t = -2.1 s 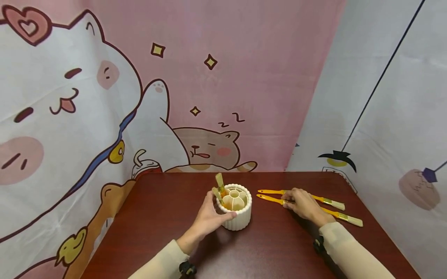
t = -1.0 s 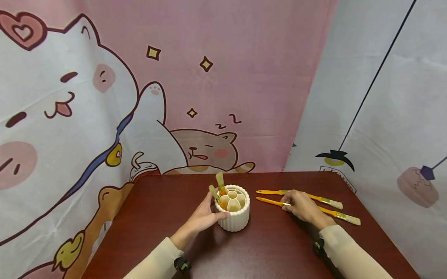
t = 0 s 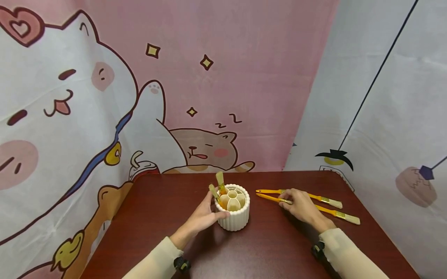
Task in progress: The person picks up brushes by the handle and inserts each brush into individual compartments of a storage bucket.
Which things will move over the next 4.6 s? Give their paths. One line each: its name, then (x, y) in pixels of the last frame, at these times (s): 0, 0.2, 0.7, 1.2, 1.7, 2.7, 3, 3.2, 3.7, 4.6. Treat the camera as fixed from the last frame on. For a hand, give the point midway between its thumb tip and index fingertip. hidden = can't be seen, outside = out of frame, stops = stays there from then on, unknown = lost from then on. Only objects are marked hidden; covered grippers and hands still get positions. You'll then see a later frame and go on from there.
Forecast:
orange-handled paintbrush: (277, 200) (277, 199) (275, 196) (273, 194) (272, 191) (269, 189) (269, 189) (267, 188) (260, 187) (245, 189)
right hand: (285, 203) (284, 201) (283, 197) (280, 196) (277, 191) (276, 190) (275, 188) (273, 188) (266, 187) (249, 191)

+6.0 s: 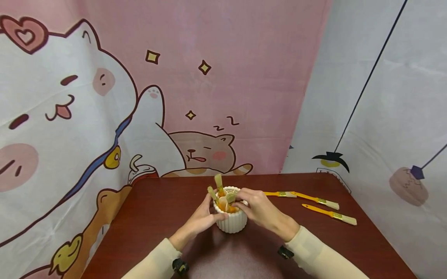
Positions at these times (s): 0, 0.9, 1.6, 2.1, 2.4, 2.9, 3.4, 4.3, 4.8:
orange-handled paintbrush: (230, 202) (228, 205) (226, 205) (213, 189) stops
right hand: (236, 205) (235, 211) (235, 210) (246, 203) (254, 200) (264, 195) (272, 192) (282, 192) (283, 194)

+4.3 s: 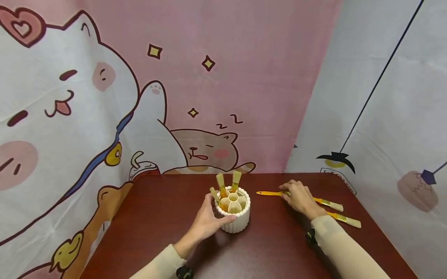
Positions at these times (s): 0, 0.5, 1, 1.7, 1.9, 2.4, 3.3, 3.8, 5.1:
orange-handled paintbrush: (278, 194) (277, 193) (275, 195) (271, 190) (270, 192) (270, 196) (271, 196) (267, 196) (256, 195)
right hand: (285, 192) (286, 194) (284, 196) (279, 192) (278, 193) (278, 197) (278, 196) (275, 195) (263, 194)

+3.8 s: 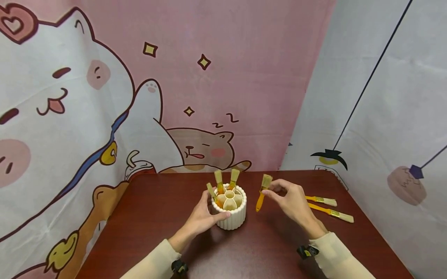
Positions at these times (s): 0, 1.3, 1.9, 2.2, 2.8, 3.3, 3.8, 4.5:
orange-handled paintbrush: (263, 192) (253, 191) (248, 190) (244, 190) (236, 194) (232, 197) (229, 201) (224, 204)
right hand: (271, 192) (260, 191) (255, 189) (252, 189) (243, 192) (239, 196) (236, 201) (232, 205)

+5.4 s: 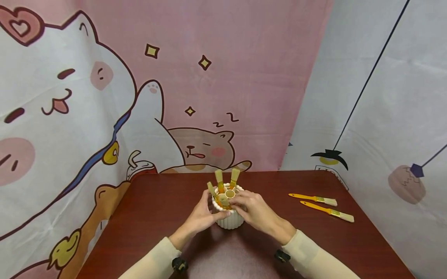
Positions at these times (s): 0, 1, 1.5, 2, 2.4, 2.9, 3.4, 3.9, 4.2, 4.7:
orange-handled paintbrush: (327, 211) (327, 211) (327, 211) (327, 211) (327, 208) (327, 208) (325, 209) (318, 204) (312, 202) (298, 196)
right hand: (235, 206) (266, 201) (292, 201) (320, 205) (331, 209) (334, 212) (332, 213) (322, 211) (314, 206) (304, 200)

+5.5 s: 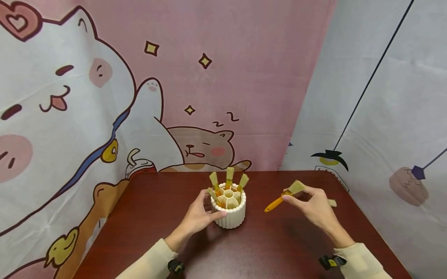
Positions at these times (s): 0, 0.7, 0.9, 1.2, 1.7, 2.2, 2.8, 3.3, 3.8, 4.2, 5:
orange-handled paintbrush: (285, 197) (271, 197) (267, 195) (264, 192) (254, 189) (249, 189) (240, 193) (236, 197) (233, 201) stops
right hand: (290, 196) (276, 197) (273, 195) (269, 193) (260, 192) (252, 192) (244, 196) (239, 200) (237, 205) stops

